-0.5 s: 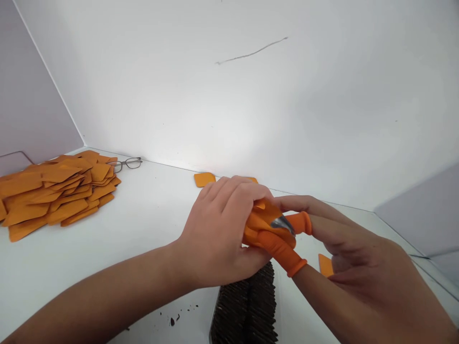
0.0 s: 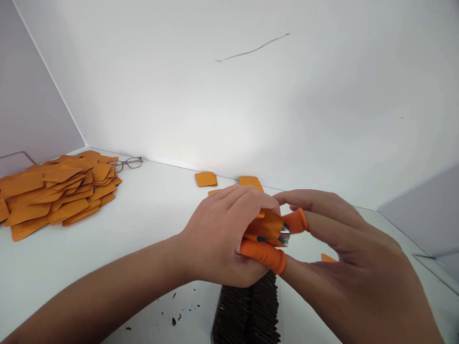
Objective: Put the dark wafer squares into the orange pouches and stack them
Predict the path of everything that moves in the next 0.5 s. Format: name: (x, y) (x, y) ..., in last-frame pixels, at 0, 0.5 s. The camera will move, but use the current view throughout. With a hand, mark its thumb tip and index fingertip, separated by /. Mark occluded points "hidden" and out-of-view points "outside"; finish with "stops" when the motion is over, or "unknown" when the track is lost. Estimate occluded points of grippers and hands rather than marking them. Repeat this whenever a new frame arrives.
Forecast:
orange pouch: (265, 227) (255, 229)
right hand: (265, 233)/(273, 238) (283, 254)/(278, 243)

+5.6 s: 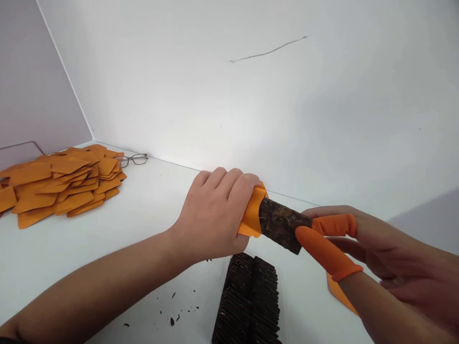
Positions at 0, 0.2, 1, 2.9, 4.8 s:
orange pouch: (251, 211) (259, 224) (258, 222) (258, 197) (254, 186)
dark wafer square: hidden (279, 229) (267, 216) hidden hidden
left hand: (231, 215)/(253, 191) (237, 224)/(260, 199) (252, 228)/(262, 199) (267, 199)/(250, 207) (233, 207)/(227, 192)

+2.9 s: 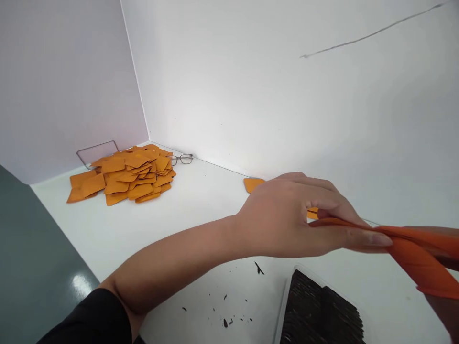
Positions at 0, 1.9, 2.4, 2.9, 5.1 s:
orange pouch: (355, 227) (320, 206) stops
bunch of orange pouches: hidden (286, 216) (285, 202) (314, 207) hidden
left hand: (390, 238)/(359, 243) (288, 227)/(279, 207) (274, 216)/(268, 205) (298, 220)/(291, 218) (346, 203)/(332, 206)

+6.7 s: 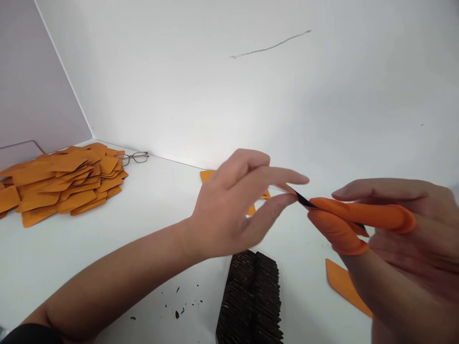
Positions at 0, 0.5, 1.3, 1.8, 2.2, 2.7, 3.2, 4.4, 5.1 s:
orange pouch: (326, 212) (316, 225) (277, 200) (286, 207) (279, 215) (272, 222) (276, 217) (268, 213) (280, 242)
left hand: (294, 199)/(305, 187) (305, 251)/(350, 201) (285, 219)/(289, 166) (278, 211)/(300, 179) (263, 227)/(282, 209) (274, 231)/(290, 208) (273, 225)/(298, 185) (256, 225)/(296, 206) (272, 257)/(321, 213)
right hand: (313, 216)/(333, 207) (290, 229)/(329, 242) (277, 219)/(289, 224) (289, 208)/(288, 209) (263, 217)/(282, 222) (273, 246)/(302, 212) unknown

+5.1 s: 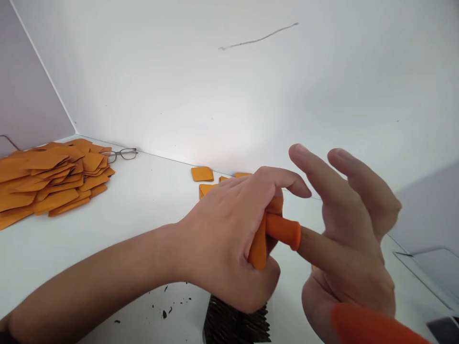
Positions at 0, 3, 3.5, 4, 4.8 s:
orange pouch: (264, 232) (287, 258) (268, 250) (207, 220) (195, 235)
left hand: (257, 248)/(304, 201) (335, 249)/(330, 228) (273, 225)/(296, 239) (215, 225)/(220, 215) (204, 239)/(209, 224)

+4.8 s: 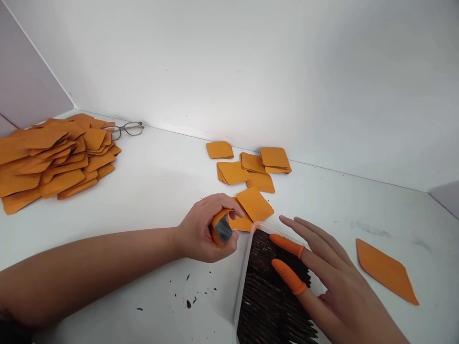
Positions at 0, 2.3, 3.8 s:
left hand: (232, 232)/(240, 217) (232, 225)/(241, 223) (231, 233)/(246, 228)
right hand: (280, 266)/(272, 236) (268, 260)/(248, 229) (268, 250)/(253, 229)

